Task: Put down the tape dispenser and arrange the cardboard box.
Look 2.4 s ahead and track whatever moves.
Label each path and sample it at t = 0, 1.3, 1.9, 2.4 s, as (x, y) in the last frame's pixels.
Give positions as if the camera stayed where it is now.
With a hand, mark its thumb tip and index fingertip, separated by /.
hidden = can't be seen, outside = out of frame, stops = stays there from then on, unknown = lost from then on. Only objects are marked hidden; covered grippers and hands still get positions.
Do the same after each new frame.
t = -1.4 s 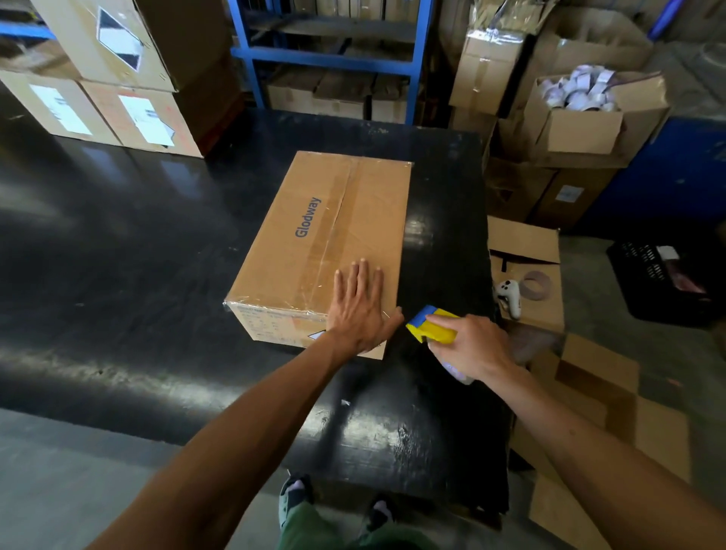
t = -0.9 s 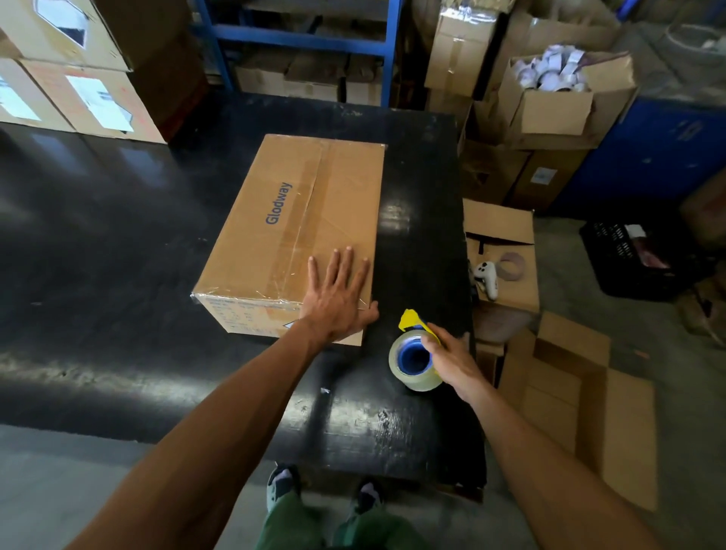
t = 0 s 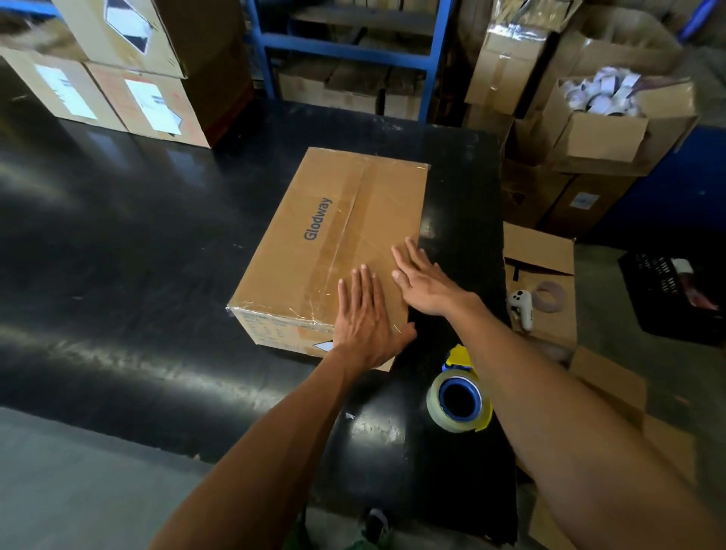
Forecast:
left hand: (414, 320)/(372, 272) (285, 318)/(279, 244) (289, 294)/(298, 226) (293, 291)/(303, 224)
right hand: (394, 273)/(395, 249) (358, 267)/(386, 239) (374, 299)/(402, 267) (379, 303)/(402, 270)

